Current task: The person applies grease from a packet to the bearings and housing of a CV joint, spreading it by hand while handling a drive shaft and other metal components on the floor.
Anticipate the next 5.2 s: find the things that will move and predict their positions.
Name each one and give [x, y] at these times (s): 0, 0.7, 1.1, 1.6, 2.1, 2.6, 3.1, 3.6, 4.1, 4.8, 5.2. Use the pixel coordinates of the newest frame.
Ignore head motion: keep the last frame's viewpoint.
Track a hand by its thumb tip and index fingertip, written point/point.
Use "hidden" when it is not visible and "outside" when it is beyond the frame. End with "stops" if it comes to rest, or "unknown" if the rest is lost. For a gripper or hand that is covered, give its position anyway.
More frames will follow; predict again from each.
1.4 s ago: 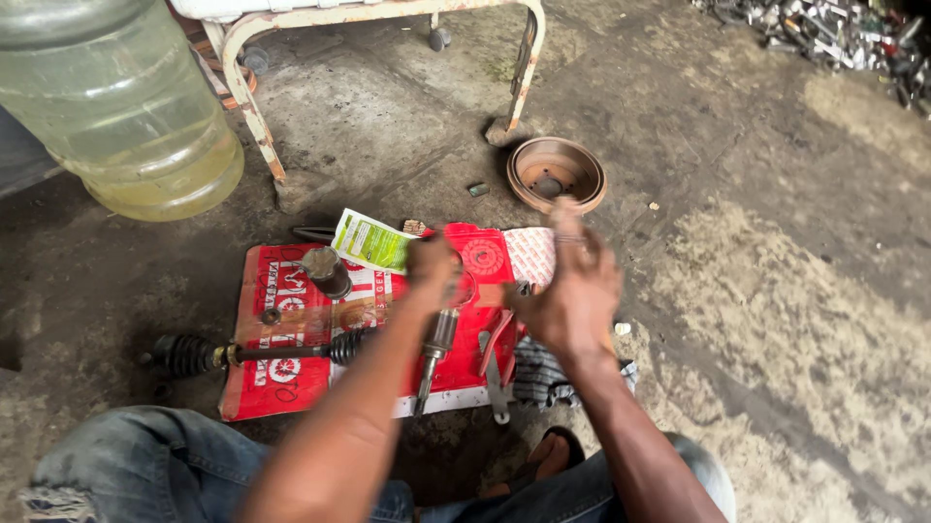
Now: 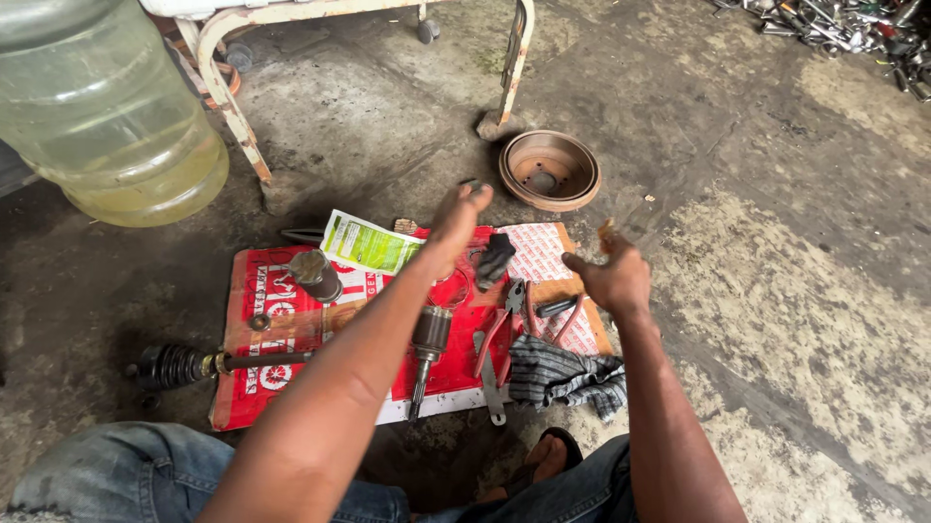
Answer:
drive shaft with black rubber boots: [262, 360] [257, 359] [260, 355] [256, 348] [269, 304] [323, 299] [281, 307] [262, 309] [267, 309] [259, 311] [265, 316]
small crumpled black rag: [495, 257] [519, 258] [519, 258] [519, 258] [519, 258] [519, 258] [519, 258] [519, 258] [519, 258] [519, 258] hidden
left hand: [486, 183]/[475, 182] [303, 382]/[297, 348] [298, 366]/[310, 339] [294, 350]/[298, 332] [309, 297]/[307, 282] [341, 292]/[340, 277] [318, 275]/[308, 215] [304, 275]/[299, 233] [299, 278]/[295, 259] [302, 287]/[297, 260] [317, 294]/[310, 263]
right hand: [564, 259]/[609, 236] [521, 298]/[548, 264] [518, 310]/[544, 273] [519, 312]/[541, 277] [512, 318]/[527, 279] [484, 315]/[489, 280] [428, 307]/[414, 224] [386, 313]/[387, 203] [303, 318]/[317, 189] [353, 330]/[277, 233] [368, 317]/[290, 261]

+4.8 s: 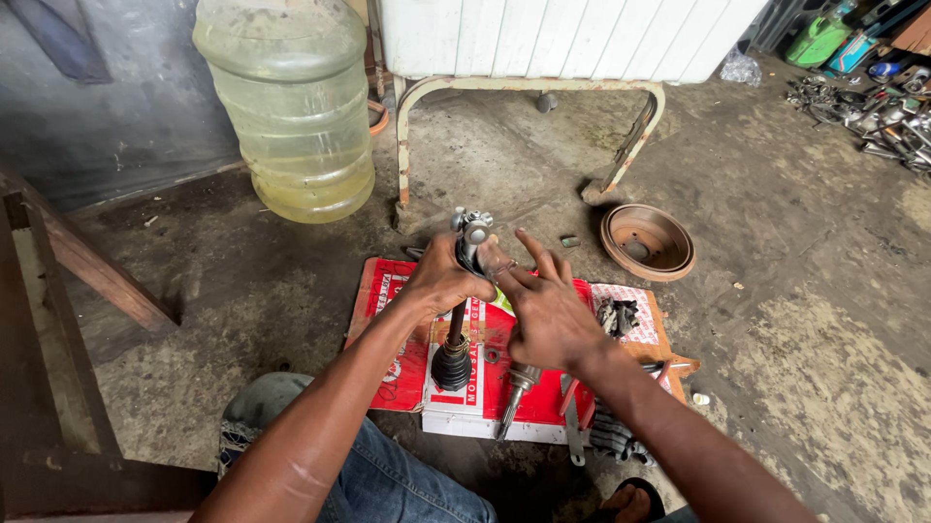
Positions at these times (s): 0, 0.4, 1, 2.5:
left hand: [488, 294]/[488, 272] [499, 302]/[499, 276] [488, 306]/[485, 293] [508, 297]/[504, 272]
right hand: [527, 337]/[489, 248] [549, 328]/[496, 271] [560, 309]/[520, 232] [554, 322]/[584, 199]

